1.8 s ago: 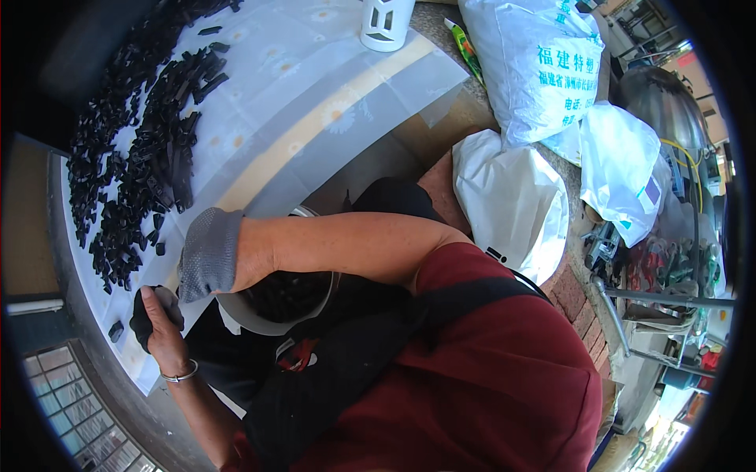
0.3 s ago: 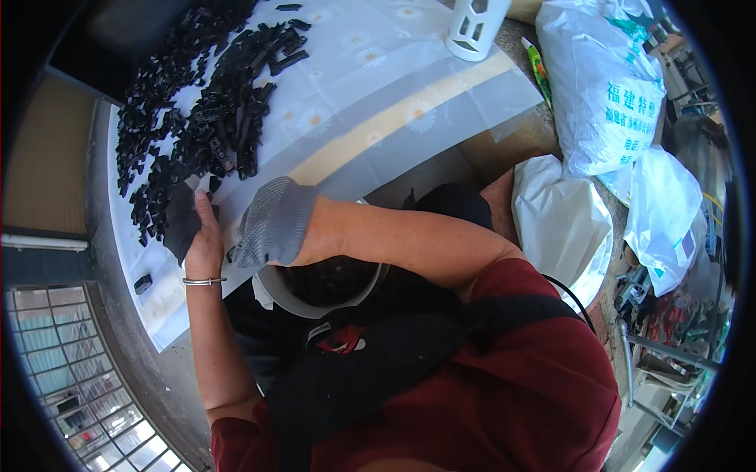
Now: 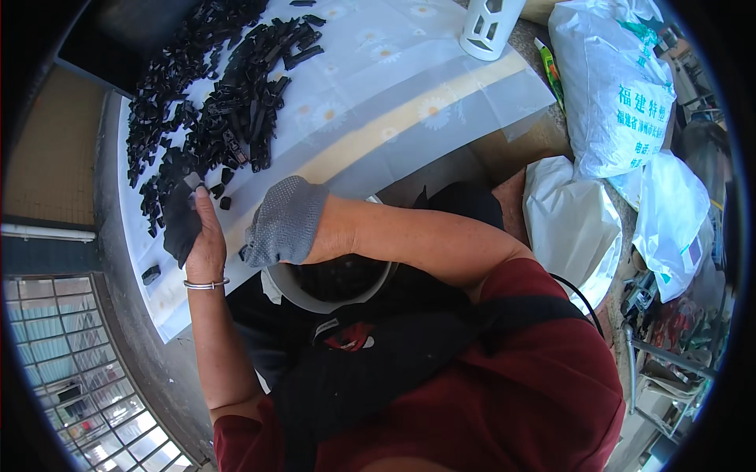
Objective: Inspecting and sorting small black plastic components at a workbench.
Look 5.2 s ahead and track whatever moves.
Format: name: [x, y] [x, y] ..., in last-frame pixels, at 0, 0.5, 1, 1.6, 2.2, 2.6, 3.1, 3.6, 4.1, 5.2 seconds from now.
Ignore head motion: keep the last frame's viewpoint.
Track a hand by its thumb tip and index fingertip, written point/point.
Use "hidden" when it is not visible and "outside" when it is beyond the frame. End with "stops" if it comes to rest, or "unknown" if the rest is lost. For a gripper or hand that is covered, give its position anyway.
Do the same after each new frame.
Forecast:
long black plastic piece: hidden hidden hidden hidden hidden hidden hidden [194, 242] [243, 225] hidden
long black plastic piece: hidden hidden hidden hidden hidden [292, 139] [292, 139] [292, 139] [292, 139] [261, 178]
left hand: [200, 188]/[191, 178] [229, 206]/[224, 194] [214, 217]/[216, 201] [204, 226]/[199, 214] [202, 224]/[197, 219] [196, 227]/[213, 232] [197, 234]/[216, 221] [181, 236]/[201, 226] [211, 223]/[243, 236] [221, 208]/[223, 204]
right hand: [271, 250]/[268, 240] [266, 176]/[257, 171] [258, 208]/[252, 210] [260, 164]/[260, 166] [238, 156]/[236, 152] [227, 230]/[227, 221] [228, 242]/[231, 236] [236, 242]/[236, 234] [275, 227]/[263, 220] [272, 189]/[269, 172]

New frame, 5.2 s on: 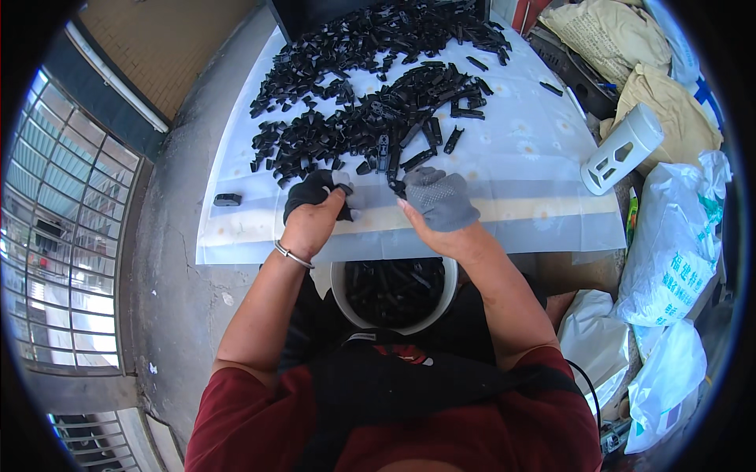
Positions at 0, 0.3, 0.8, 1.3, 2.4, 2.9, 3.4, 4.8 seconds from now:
long black plastic piece: [399, 189] [386, 195] [371, 218] [380, 192] [379, 198] [376, 211] hidden hidden
long black plastic piece: [417, 159] [417, 159] [417, 159] [417, 159] [417, 159] [417, 159] [417, 159] [375, 210]
left hand: [341, 189]/[342, 187] [361, 207]/[367, 215] [360, 213]/[374, 224] [361, 200]/[373, 213] [359, 197]/[370, 205] [349, 194]/[365, 217] [364, 206]/[359, 223] [357, 194]/[365, 219]
right hand: [404, 203]/[407, 188] [391, 211]/[393, 198] [374, 229]/[381, 216] [390, 207]/[392, 190] [379, 216]/[382, 198] [386, 223]/[390, 208] [379, 234]/[383, 223] [393, 225]/[395, 211]

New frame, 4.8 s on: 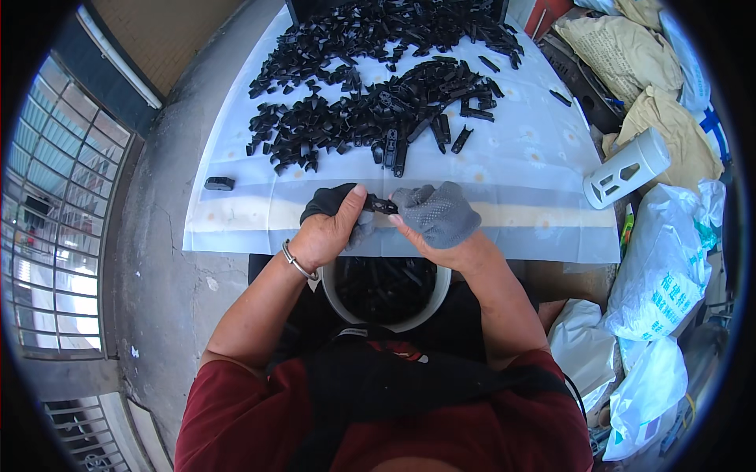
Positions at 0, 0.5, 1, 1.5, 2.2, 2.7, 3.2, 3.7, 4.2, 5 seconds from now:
long black plastic piece: [399, 158] [402, 163] [404, 167] [404, 167] [404, 167] [404, 167] [404, 167] [404, 167] [395, 186] [382, 216]
long black plastic piece: [390, 149] [390, 149] [395, 150] [401, 152] [373, 208] [372, 210] [381, 203] hidden hidden hidden
small black plastic cap: hidden hidden hidden hidden [331, 174] [331, 174] [331, 174] [331, 174] [344, 188] [368, 214]
left hand: [360, 186]/[365, 213] [325, 165]/[316, 156] [344, 169]/[340, 156] [328, 170]/[323, 158] [355, 198]/[360, 213] [356, 189]/[358, 211] [351, 187]/[362, 213] [361, 201]/[358, 221] [329, 172]/[335, 162] [378, 216]/[380, 186]
right hand: [395, 221]/[399, 206] [385, 190]/[393, 177] [422, 171]/[417, 158] [411, 167]/[416, 155] [377, 223]/[382, 207] [384, 225]/[386, 205] [378, 223]/[382, 201] [377, 237]/[375, 232] [400, 174]/[398, 155] [390, 222]/[389, 206]

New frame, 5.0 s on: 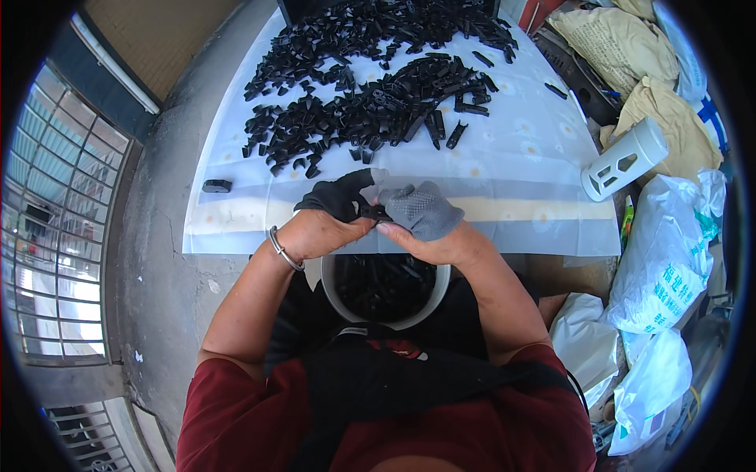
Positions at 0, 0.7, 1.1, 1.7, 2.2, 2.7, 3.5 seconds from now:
long black plastic piece: [376, 214] [370, 206] [344, 244] hidden hidden hidden hidden
long black plastic piece: hidden hidden hidden [416, 172] [412, 172] [407, 172] [382, 213]
left hand: [373, 213]/[375, 184] [355, 188]/[357, 212] [348, 209]/[332, 216] [365, 161]/[373, 151] [353, 183]/[349, 169] [352, 187]/[348, 177] [371, 211]/[361, 196]
right hand: [385, 219]/[384, 203] [382, 224]/[383, 208] [411, 191]/[406, 178] [446, 173]/[433, 160] [409, 190]/[406, 176] [413, 185]/[409, 165] [378, 223]/[383, 208]

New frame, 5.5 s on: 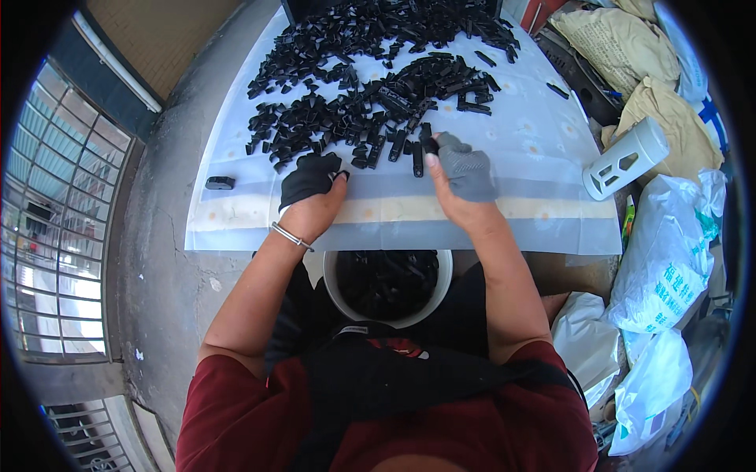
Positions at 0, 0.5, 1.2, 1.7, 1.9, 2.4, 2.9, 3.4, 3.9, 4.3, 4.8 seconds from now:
long black plastic piece: [430, 146] [374, 209] [377, 211] hidden hidden hidden hidden hidden hidden hidden hidden
forked black plastic piece: [454, 157] [454, 157] [454, 157] [454, 157] [439, 170] [381, 192] [369, 220] [377, 216] hidden hidden hidden
long black plastic piece: [417, 159] [417, 159] [417, 159] [417, 159] [417, 159] [417, 159] [417, 159] [417, 159] [417, 147] [404, 194] [373, 221]
small black plastic cap: hidden hidden hidden hidden hidden [362, 185] [358, 179] [358, 179] [358, 179] [369, 200] hidden
left hand: [336, 173]/[335, 166] [363, 194]/[379, 206] [363, 194]/[364, 215] [353, 178]/[348, 178] [358, 161]/[358, 153] [354, 187]/[353, 177] [364, 206]/[374, 211] [364, 198]/[362, 222] [352, 177]/[346, 169] [364, 198]/[352, 186] [363, 205]/[376, 216]
right hand: [430, 157]/[432, 145] [380, 218]/[387, 209] [383, 228]/[389, 227] [433, 193]/[425, 175] [462, 173]/[452, 157] [388, 208]/[386, 189] [373, 232]/[380, 213] [384, 236]/[383, 224] [426, 168]/[417, 159] [411, 202]/[415, 191] [376, 229]/[380, 213]

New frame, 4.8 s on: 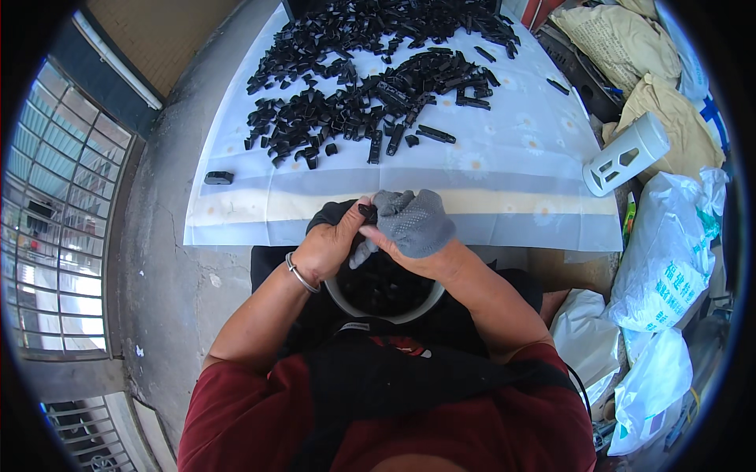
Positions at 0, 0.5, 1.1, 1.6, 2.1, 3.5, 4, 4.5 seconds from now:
long black plastic piece: [436, 135] [436, 135] [436, 135] [436, 135] [436, 135] [436, 135] [423, 145] [425, 158]
long black plastic piece: [376, 146] [376, 146] [376, 146] [377, 169] [365, 206] hidden hidden hidden
left hand: [360, 199]/[372, 210] [359, 193]/[360, 217] [318, 169]/[307, 170] [337, 187]/[331, 172] [356, 203]/[361, 204] [356, 203]/[357, 220] [336, 175]/[347, 163] [327, 176]/[331, 160]
right hand: [372, 223]/[376, 206] [389, 227]/[391, 215] [360, 190]/[368, 172] [393, 182]/[391, 169] [365, 222]/[367, 203] [370, 237]/[369, 224] [429, 148]/[432, 138] [438, 170]/[433, 160]

